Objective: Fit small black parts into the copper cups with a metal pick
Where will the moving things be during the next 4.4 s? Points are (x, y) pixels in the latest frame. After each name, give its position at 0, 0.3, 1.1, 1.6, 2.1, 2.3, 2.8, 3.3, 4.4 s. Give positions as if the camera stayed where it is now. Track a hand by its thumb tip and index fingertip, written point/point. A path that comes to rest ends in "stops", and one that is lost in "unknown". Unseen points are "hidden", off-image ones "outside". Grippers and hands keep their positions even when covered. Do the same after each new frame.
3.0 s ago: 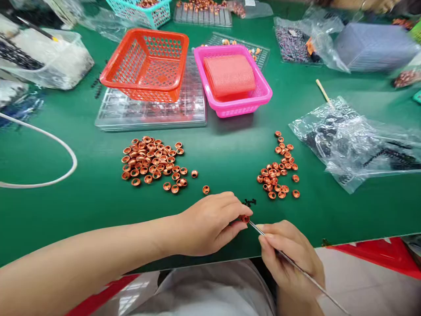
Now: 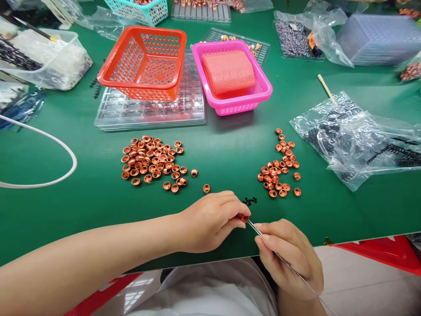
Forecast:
metal tweezers: (293, 269) (292, 267) (294, 269) (294, 266) (297, 263) (298, 263) (301, 264) (330, 267) (260, 267)
small copper cup: (244, 218) (244, 218) (244, 218) (244, 219) (245, 218) (246, 218) (246, 217) (247, 220) (245, 229)
left hand: (244, 220)/(252, 220) (243, 219)/(251, 220) (244, 220)/(250, 221) (244, 220)/(250, 221) (244, 221)/(250, 221) (245, 221)/(251, 219) (246, 222)/(253, 219) (247, 225)/(254, 223) (245, 232)/(253, 236)
right hand: (263, 242)/(263, 241) (262, 240)/(263, 240) (262, 239)/(262, 236) (262, 239)/(261, 237) (263, 237)/(264, 236) (265, 237)/(265, 236) (266, 236)/(267, 235) (324, 255)/(299, 241) (257, 245)/(245, 234)

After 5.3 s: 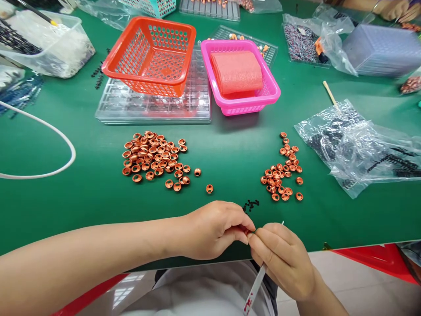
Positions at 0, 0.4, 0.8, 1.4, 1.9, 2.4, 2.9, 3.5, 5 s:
metal tweezers: (262, 270) (265, 270) (266, 269) (262, 259) (308, 249) (320, 252) (309, 238) (305, 239) (309, 254)
small copper cup: (248, 233) (248, 233) (247, 231) (248, 228) (246, 214) hidden hidden hidden (240, 213)
left hand: (246, 235)/(254, 238) (247, 237)/(254, 237) (246, 234)/(253, 238) (247, 234)/(255, 235) (245, 218)/(253, 218) (237, 212)/(245, 208) (241, 218)/(250, 209) (239, 210)/(246, 204) (239, 218)/(246, 215)
right hand: (261, 255)/(245, 238) (258, 250)/(245, 243) (254, 246)/(247, 249) (256, 240)/(247, 240) (286, 229)/(284, 226) (303, 238)/(288, 226) (286, 230)/(274, 219) (283, 230)/(277, 220) (274, 233)/(276, 232)

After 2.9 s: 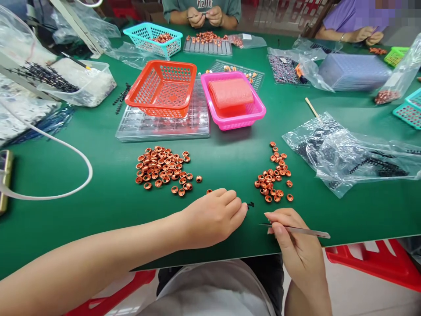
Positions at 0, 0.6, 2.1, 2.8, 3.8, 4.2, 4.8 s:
metal tweezers: (296, 230) (293, 231) (293, 241) (283, 247) (276, 253) stops
left hand: (237, 216)/(245, 208) (234, 208)/(242, 204) (235, 216)/(241, 214) stops
right hand: (277, 224)/(266, 216) (274, 225)/(269, 217) (266, 227)/(266, 225) (256, 232)/(254, 227) stops

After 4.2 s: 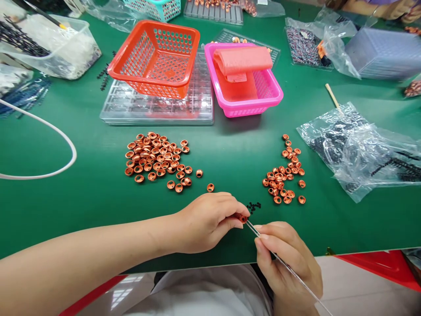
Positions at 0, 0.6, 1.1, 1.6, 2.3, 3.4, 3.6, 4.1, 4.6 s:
metal tweezers: (291, 270) (292, 270) (292, 270) (292, 272) (295, 270) (309, 299) (273, 284) (267, 283) (266, 279)
small copper cup: (243, 219) (243, 219) (243, 219) (243, 220) (242, 223) (247, 231) (246, 234) (244, 238) (244, 238)
left hand: (242, 221)/(250, 221) (242, 222)/(249, 221) (242, 223)/(249, 221) (242, 223)/(250, 222) (240, 225)/(247, 229) (246, 235)/(255, 236) (246, 239)/(254, 241) (245, 243)/(255, 248) (242, 240)/(252, 246)
right hand: (261, 242)/(262, 240) (262, 242)/(263, 241) (261, 242)/(264, 240) (260, 242)/(262, 241) (260, 242)/(258, 238) (271, 255)/(264, 245) (257, 251)/(248, 243) (260, 262)/(245, 247) (255, 256)/(241, 247)

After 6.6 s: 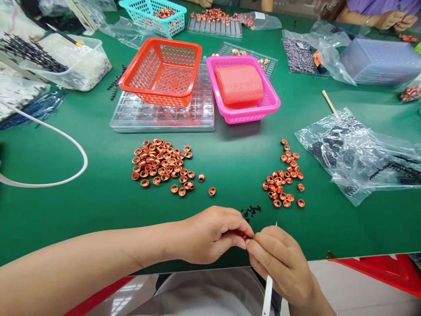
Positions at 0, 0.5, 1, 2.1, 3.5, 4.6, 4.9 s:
metal tweezers: (270, 277) (285, 287) (303, 282) (322, 257) (302, 246) (287, 190) (282, 188)
left hand: (244, 241)/(252, 243) (249, 242)/(254, 242) (254, 242)/(255, 237) (238, 210)/(246, 190) (256, 198)/(267, 183) (315, 159)/(316, 157) (311, 173)/(308, 177)
right hand: (253, 253)/(244, 249) (259, 249)/(255, 250) (272, 243)/(273, 242) (300, 232)/(301, 224) (299, 224)/(294, 215) (276, 203)/(300, 175) (278, 197)/(286, 177)

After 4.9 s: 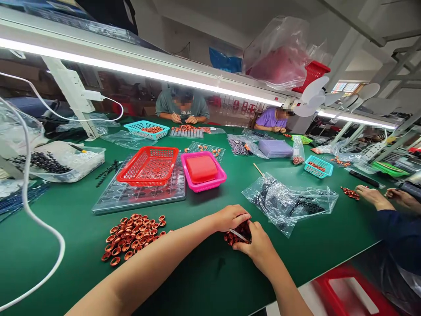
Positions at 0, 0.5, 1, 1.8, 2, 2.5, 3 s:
metal tweezers: (239, 235) (229, 229) (275, 238) (278, 256) (282, 261) (287, 267) (287, 268)
smaller pile of copper cups: (237, 234) (225, 234) (225, 227) stops
left hand: (250, 217)/(253, 221) (230, 216)/(235, 216) (209, 220)/(213, 214) (164, 240)/(172, 223) (190, 243)/(193, 227) (246, 256)/(243, 248) (242, 254)/(240, 247)
right hand: (237, 244)/(240, 225) (229, 243)/(227, 224) (266, 242)/(258, 235) (264, 257)/(258, 246) (268, 259)/(261, 248) (271, 262)/(263, 253) (271, 260)/(263, 254)

